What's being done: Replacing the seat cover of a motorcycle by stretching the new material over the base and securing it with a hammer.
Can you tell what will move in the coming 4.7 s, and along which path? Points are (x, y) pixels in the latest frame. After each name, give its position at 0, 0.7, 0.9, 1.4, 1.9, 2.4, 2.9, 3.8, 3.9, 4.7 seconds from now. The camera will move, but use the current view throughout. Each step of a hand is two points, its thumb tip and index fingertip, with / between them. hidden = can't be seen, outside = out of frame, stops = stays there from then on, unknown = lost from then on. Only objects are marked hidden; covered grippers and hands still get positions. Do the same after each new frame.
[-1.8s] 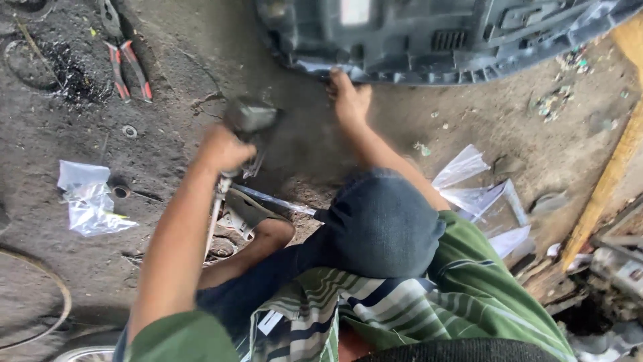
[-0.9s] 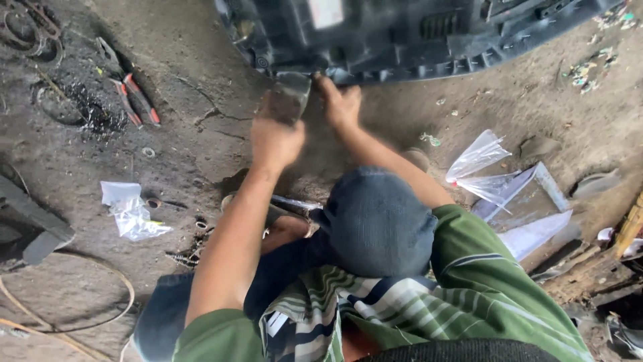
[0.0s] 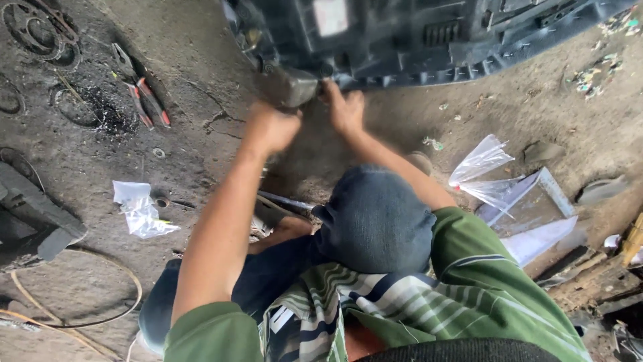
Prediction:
black motorcycle seat: (404, 35) (402, 33) (399, 34) (385, 32) (391, 37) (383, 38) (379, 34) (413, 22) (418, 14) (403, 12)
metal pneumatic staple gun: (287, 93) (294, 96) (292, 97) (284, 92) (292, 96) (297, 96) (304, 97) (320, 112) (299, 135) (218, 107)
left hand: (300, 114)/(290, 122) (301, 115)/(292, 117) (300, 114)/(290, 118) (291, 119)/(287, 128) (308, 122)/(284, 115) (306, 122)/(294, 121) (319, 121)/(307, 123) (318, 128)/(311, 111) (295, 156)/(294, 136) (222, 130)/(222, 114)
right hand: (324, 75)/(325, 97) (322, 81)/(332, 91) (324, 85)/(328, 94) (335, 84)/(336, 87) (333, 81)/(338, 92) (333, 84)/(338, 96) (342, 74)/(339, 89) (343, 68)/(354, 77) (356, 63)/(360, 69) (292, 65)/(308, 57)

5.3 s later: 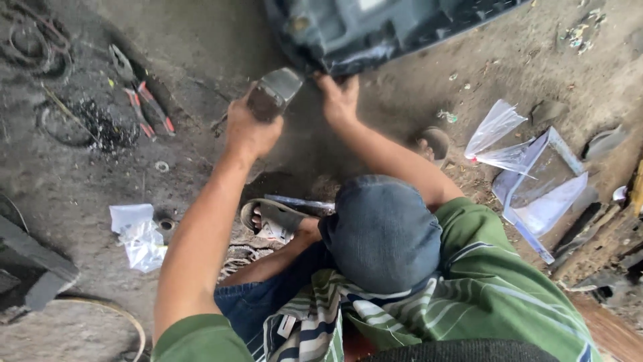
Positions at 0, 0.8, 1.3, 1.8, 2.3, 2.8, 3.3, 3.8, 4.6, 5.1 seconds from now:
black motorcycle seat: (382, 22) (387, 30) (375, 32) (377, 22) (372, 28) (375, 28) (366, 25) (375, 19) outside (360, 28)
metal pneumatic staple gun: (271, 97) (270, 85) (292, 81) (283, 80) (288, 88) (276, 89) (279, 91) (286, 83) (205, 136) (207, 148)
left hand: (273, 115)/(273, 95) (270, 105)/(266, 94) (282, 101)/(288, 76) (275, 102)/(282, 84) (278, 108)/(284, 86) (278, 114)/(275, 94) (282, 117)/(278, 101) (282, 109)/(281, 91) (193, 137)/(189, 129) (243, 1)/outside
right hand: (322, 78)/(335, 64) (314, 77)/(334, 71) (313, 83)/(332, 76) (312, 82)/(325, 72) (305, 81)/(317, 80) (318, 84)/(326, 79) (317, 80)/(327, 71) (322, 81)/(327, 66) (448, 27)/(429, 20) (420, 64)/(434, 36)

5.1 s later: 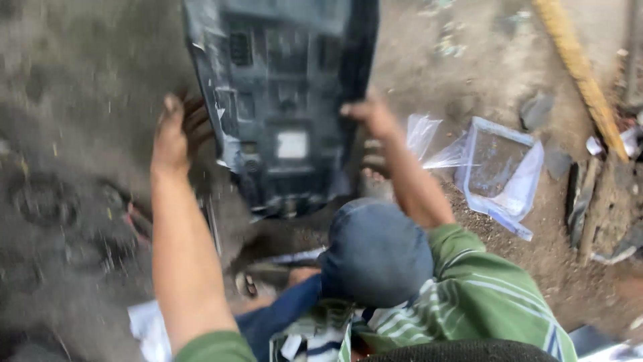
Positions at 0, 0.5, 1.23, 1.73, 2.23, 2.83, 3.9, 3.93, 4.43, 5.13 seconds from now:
black motorcycle seat: (283, 88) (253, 106) (300, 29) hidden hidden outside (97, 117) (94, 121) (163, 156) (197, 57)
metal pneumatic staple gun: (204, 201) (225, 208) stops
left hand: (176, 90)/(177, 85) (210, 116)/(197, 105) (344, 135)/(331, 117) unknown
right hand: (351, 102)/(358, 80) (333, 92)/(341, 73) (358, 118)/(350, 114) (252, 176)/(240, 177) (215, 219)/(198, 213) (409, 117)/(404, 31) unknown

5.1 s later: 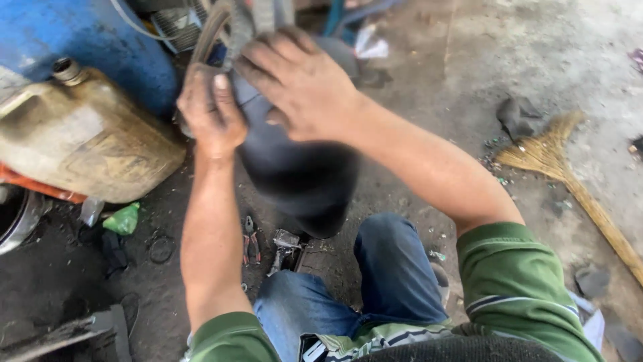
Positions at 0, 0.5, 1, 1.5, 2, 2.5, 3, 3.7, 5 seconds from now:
black motorcycle seat: (299, 141) (287, 146) (295, 154) (303, 124) (278, 111) (262, 120) (338, 80) (324, 153) (327, 217)
metal pneumatic staple gun: (286, 251) (286, 251) (286, 251) (286, 251) (286, 251) (286, 251) (286, 251) (286, 251) (277, 297)
left hand: (217, 73)/(227, 80) (218, 88)/(215, 70) (267, 87)/(238, 72) (251, 67)/(246, 62) (197, 53)/(194, 41) (179, 54)/(179, 66) (321, 98)/(285, 88) (392, 210)/(393, 210) (276, 286)/(267, 268)
right hand: (272, 107)/(248, 51) (261, 115)/(256, 44) (263, 98)/(262, 57) (350, 32)/(350, 30) (331, 105)/(358, 34) (271, 44)/outside (405, 76)/(386, 67) (391, 223)/(402, 198) (333, 240)/(342, 233)

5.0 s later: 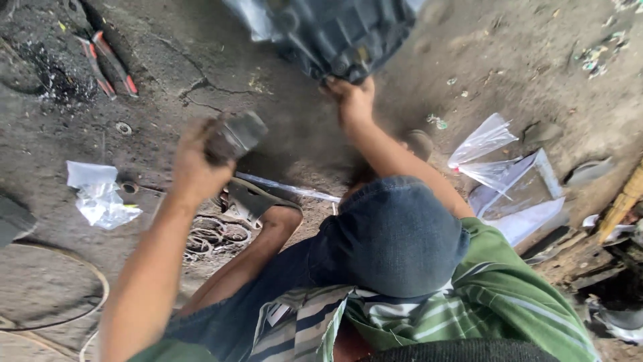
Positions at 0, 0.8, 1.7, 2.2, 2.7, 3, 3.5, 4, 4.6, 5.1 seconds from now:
black motorcycle seat: (332, 25) (303, 22) (309, 28) (307, 30) (304, 34) (295, 35) (299, 37) (299, 42) (295, 44) (297, 37)
metal pneumatic staple gun: (233, 141) (274, 106) (283, 114) (289, 116) (269, 137) (271, 129) (281, 121) (268, 127) (280, 124) (277, 117)
left hand: (231, 154)/(217, 121) (286, 126)/(270, 99) (283, 141)/(271, 113) (289, 131)/(284, 104) (286, 147)/(274, 137) (288, 141)/(279, 133) (290, 146)/(280, 131) (282, 151)/(276, 147) (293, 141)/(290, 141) (294, 137)/(284, 135)
right hand: (330, 80)/(348, 64) (320, 81)/(331, 72) (321, 82)/(331, 74) (322, 84)/(332, 76) (305, 90)/(309, 85) (302, 95)/(304, 87) (305, 101)/(310, 90) (318, 92)/(333, 65) (317, 94)/(331, 69) (316, 90)/(329, 67)

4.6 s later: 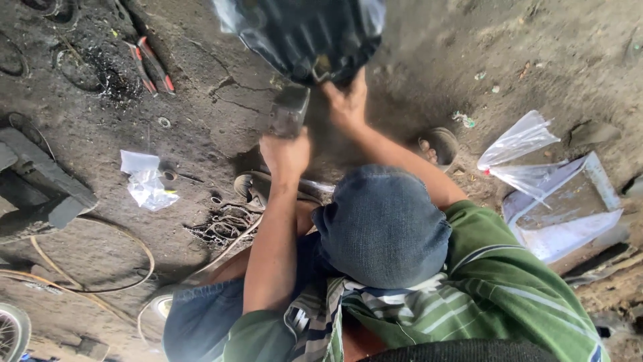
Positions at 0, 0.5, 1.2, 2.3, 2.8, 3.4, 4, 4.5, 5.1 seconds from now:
black motorcycle seat: (304, 32) (308, 26) (287, 29) (269, 33) (258, 37) outside outside outside (279, 93)
metal pneumatic staple gun: (288, 114) (285, 106) (289, 104) (277, 121) (283, 118) (239, 138) (215, 115) stops
left hand: (301, 130)/(298, 131) (301, 126)/(292, 125) (302, 122)/(292, 124) (291, 132)/(287, 126) (292, 123)/(285, 120) (239, 155)/(238, 140) (169, 76)/(132, 52) outside (499, 16)/outside
right hand: (327, 84)/(341, 58) (327, 80)/(340, 56) (325, 78)/(324, 77) (325, 61)/(328, 42) (311, 75)/(307, 55) (329, 52)/(347, 21) (385, 54)/(404, 20) (462, 58)/outside (432, 137)/(578, 44)

